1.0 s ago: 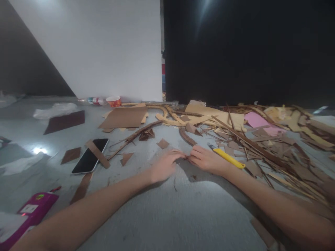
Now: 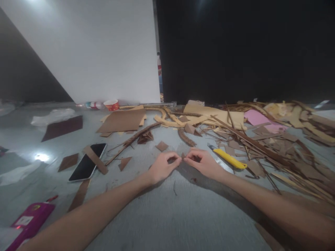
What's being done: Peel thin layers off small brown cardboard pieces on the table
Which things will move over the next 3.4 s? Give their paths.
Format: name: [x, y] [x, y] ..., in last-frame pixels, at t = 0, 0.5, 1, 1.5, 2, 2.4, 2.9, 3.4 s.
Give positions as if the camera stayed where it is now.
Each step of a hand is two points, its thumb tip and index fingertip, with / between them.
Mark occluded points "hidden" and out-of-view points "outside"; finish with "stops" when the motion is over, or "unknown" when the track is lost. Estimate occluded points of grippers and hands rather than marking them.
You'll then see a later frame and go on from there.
curved brown cardboard strip: [184, 137] [184, 137] [184, 137] [184, 137] [184, 137] [184, 137] [183, 137] [181, 148]
left hand: [181, 159]/[179, 164] [181, 158]/[180, 163] [181, 158]/[181, 163] [182, 154]/[182, 158] [181, 154]/[179, 158] [184, 161]/[181, 166] [179, 156]/[183, 156] [181, 161]/[186, 150]
right hand: [184, 158]/[187, 164] [186, 154]/[187, 161] [185, 156]/[182, 159] [185, 158]/[180, 159] [188, 154]/[185, 158] [182, 162]/[183, 165] [190, 147]/[190, 149] [190, 157]/[187, 158]

